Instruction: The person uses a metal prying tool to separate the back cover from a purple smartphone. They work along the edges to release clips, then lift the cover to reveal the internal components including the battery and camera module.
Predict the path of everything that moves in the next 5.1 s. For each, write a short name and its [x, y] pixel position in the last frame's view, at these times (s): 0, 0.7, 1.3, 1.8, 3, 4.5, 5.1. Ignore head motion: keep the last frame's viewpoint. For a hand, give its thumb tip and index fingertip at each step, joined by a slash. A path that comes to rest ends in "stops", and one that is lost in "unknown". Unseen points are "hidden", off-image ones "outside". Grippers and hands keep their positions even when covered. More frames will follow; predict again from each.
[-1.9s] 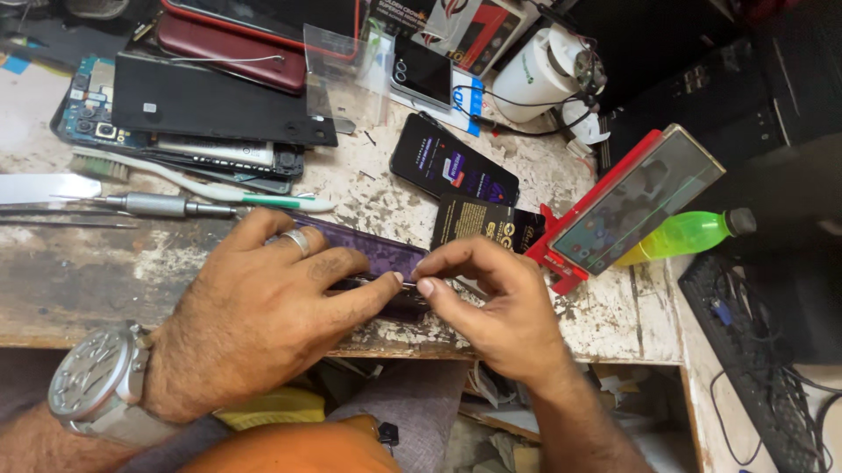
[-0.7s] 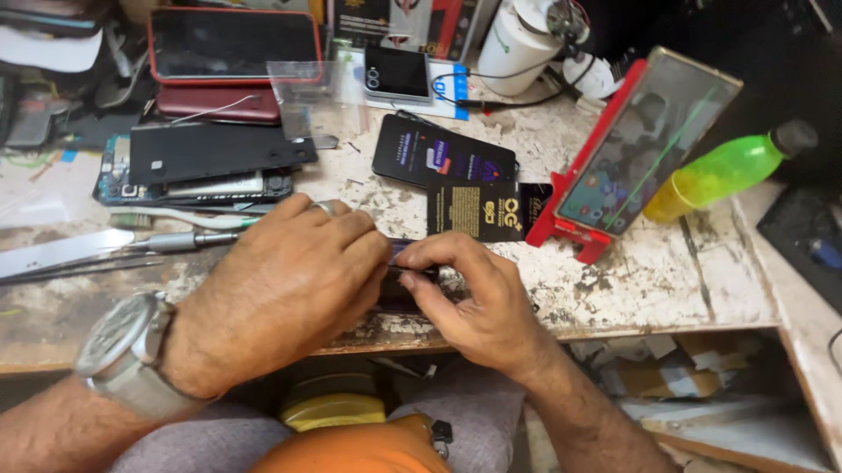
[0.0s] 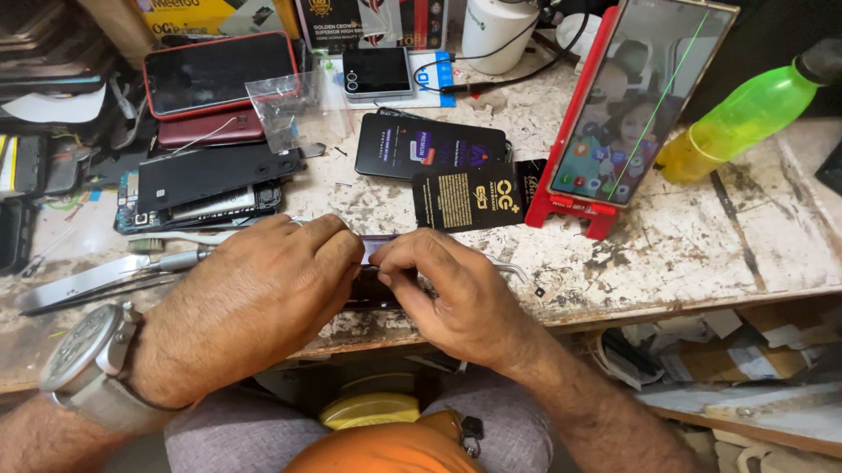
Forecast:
purple smartphone: [370, 263] [369, 262] [372, 263] [374, 257] [346, 265] [306, 256] [303, 247]
left hand: [347, 287]/[338, 268] [350, 283]/[347, 257] [330, 281]/[344, 262] [326, 290]/[351, 265] [314, 302]/[336, 274] [309, 300]/[310, 266] [306, 290]/[300, 263]
right hand: [386, 281]/[390, 263] [388, 288]/[380, 266] [389, 286]/[391, 270] [390, 286]/[393, 271] [391, 291]/[368, 269] [347, 277]/[348, 265] [356, 264]/[355, 253]

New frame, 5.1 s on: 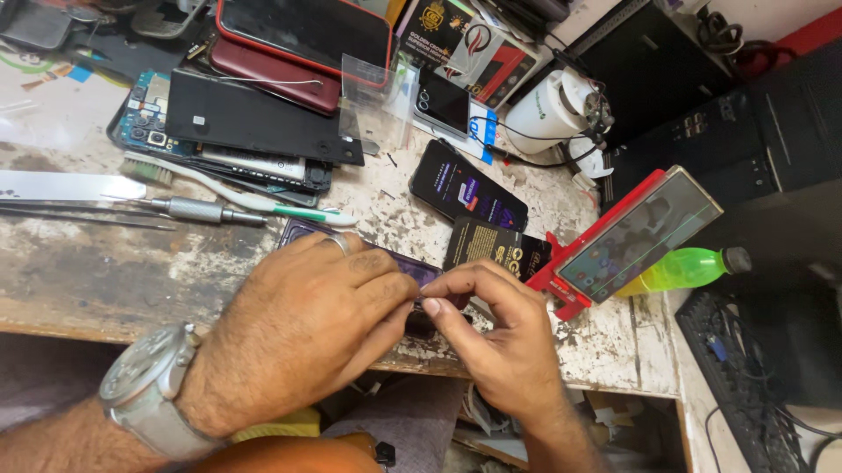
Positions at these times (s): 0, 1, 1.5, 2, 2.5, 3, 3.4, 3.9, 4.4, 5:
purple smartphone: [392, 272] [426, 289] [389, 298] [388, 297] [391, 298] [395, 305] [397, 299] [385, 289] [383, 287] [401, 282]
left hand: [401, 324]/[401, 293] [418, 319]/[403, 302] [421, 325]/[411, 305] [422, 323]/[409, 303] [426, 322]/[406, 314] [421, 317]/[410, 312] [389, 331]/[387, 305] [382, 319]/[386, 293] [378, 318]/[381, 293] [403, 327]/[399, 303]
right hand: [432, 305]/[434, 293] [418, 313]/[431, 307] [422, 315]/[442, 312] [429, 312]/[447, 312] [424, 318]/[445, 320] [431, 316]/[447, 315] [429, 312]/[443, 304] [425, 319]/[427, 303] [421, 322]/[424, 306] [420, 326]/[424, 309]

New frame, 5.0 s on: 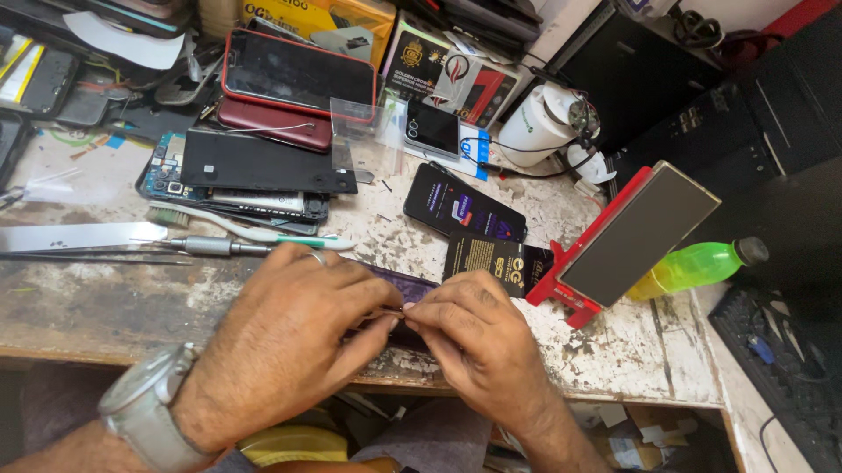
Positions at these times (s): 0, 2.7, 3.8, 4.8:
purple smartphone: [388, 288] hidden [395, 328] [399, 328]
left hand: [390, 327]/[387, 307] [414, 302]/[408, 291] [392, 352]/[370, 331] [398, 354]/[375, 341]

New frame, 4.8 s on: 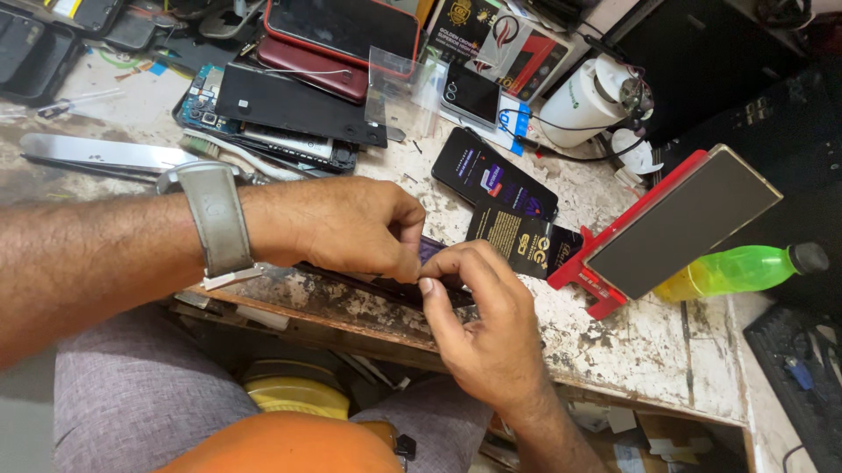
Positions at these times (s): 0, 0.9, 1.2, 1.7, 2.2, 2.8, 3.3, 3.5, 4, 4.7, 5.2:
purple smartphone: [421, 256] [420, 258] [420, 258] [419, 256] [420, 254] [420, 258] [421, 257] [423, 257] [396, 258] [401, 265] [404, 266]
left hand: [417, 281]/[395, 268] [420, 283]/[396, 268] [422, 289]/[392, 266] [419, 283]/[394, 264] [421, 283]/[394, 264] [417, 282]/[396, 261] [422, 287]/[392, 262] [422, 287]/[391, 259] [401, 279]/[403, 254] [376, 272]/[398, 253] [370, 277]/[400, 258]
right hand: [430, 285]/[433, 273] [427, 287]/[430, 273] [427, 289]/[428, 274] [424, 284]/[427, 271] [425, 285]/[429, 268] [426, 286]/[429, 273] [428, 287]/[432, 272] [427, 287]/[430, 273] [426, 277]/[430, 269] [427, 257]/[432, 250] [423, 260]/[427, 251]

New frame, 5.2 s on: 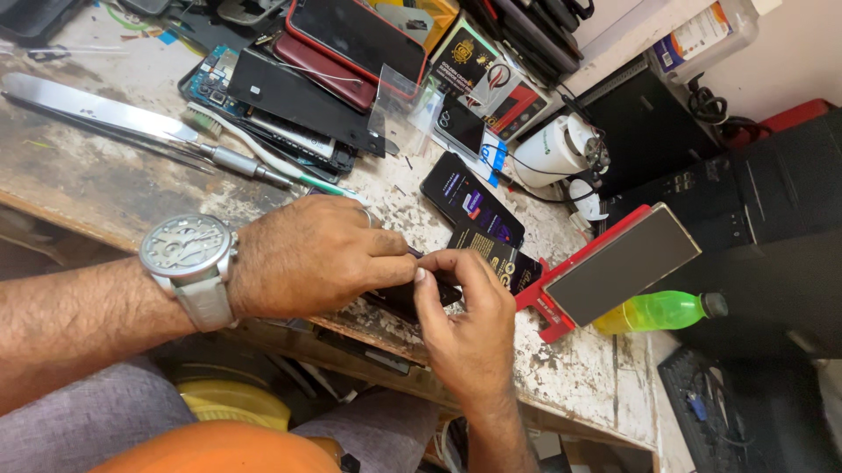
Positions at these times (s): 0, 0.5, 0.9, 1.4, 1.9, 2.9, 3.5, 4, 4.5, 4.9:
purple smartphone: [405, 276] [400, 277] [400, 270] [403, 267] [400, 267] [391, 248] [415, 263] [420, 266] [417, 265] [405, 268]
left hand: [372, 282]/[403, 268] [386, 288]/[392, 257] [384, 278]/[390, 251] [382, 270]/[393, 250] [380, 273]/[395, 249] [388, 290]/[389, 269] [397, 294]/[404, 272] [397, 294]/[400, 276] [402, 295]/[407, 272] [396, 294]/[408, 262]
right hand: [424, 273]/[427, 265] [420, 273]/[426, 267] [423, 268]/[429, 267] [433, 269]/[435, 262] [426, 275]/[428, 264] [420, 283]/[427, 271] [428, 298]/[436, 285] [425, 303]/[431, 287] [426, 291]/[433, 277] [424, 290]/[428, 281]

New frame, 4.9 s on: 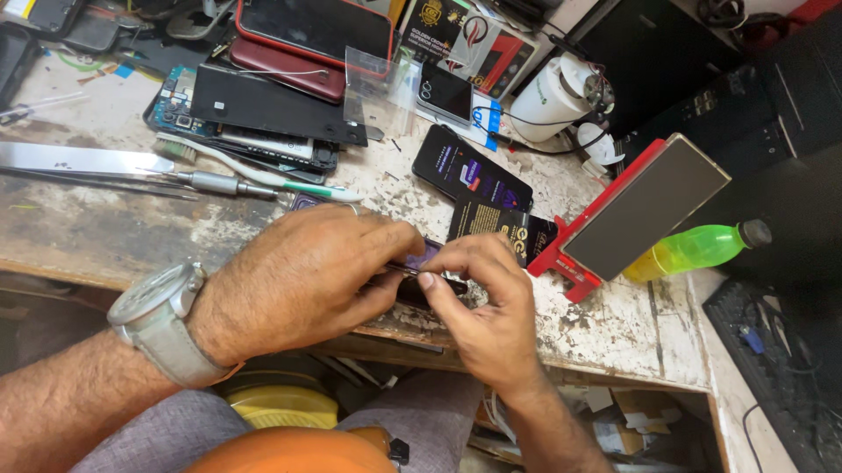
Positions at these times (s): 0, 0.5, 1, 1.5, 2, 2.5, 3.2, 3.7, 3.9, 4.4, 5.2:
purple smartphone: [401, 260] [404, 255] [410, 256] [407, 252] [409, 253] [403, 260] [405, 257] [388, 257] [383, 255] stops
left hand: [396, 290]/[403, 254] [392, 291]/[400, 262] [404, 287]/[400, 262] [407, 293]/[395, 276] [404, 301]/[400, 281] [403, 280]/[414, 263] [410, 278]/[398, 261] [394, 274]/[403, 257] stops
right hand: [427, 278]/[429, 269] [430, 278]/[430, 270] [431, 284]/[431, 271] [442, 296]/[438, 277] [429, 298]/[433, 282] [430, 291]/[435, 281] [427, 289]/[430, 277] stops

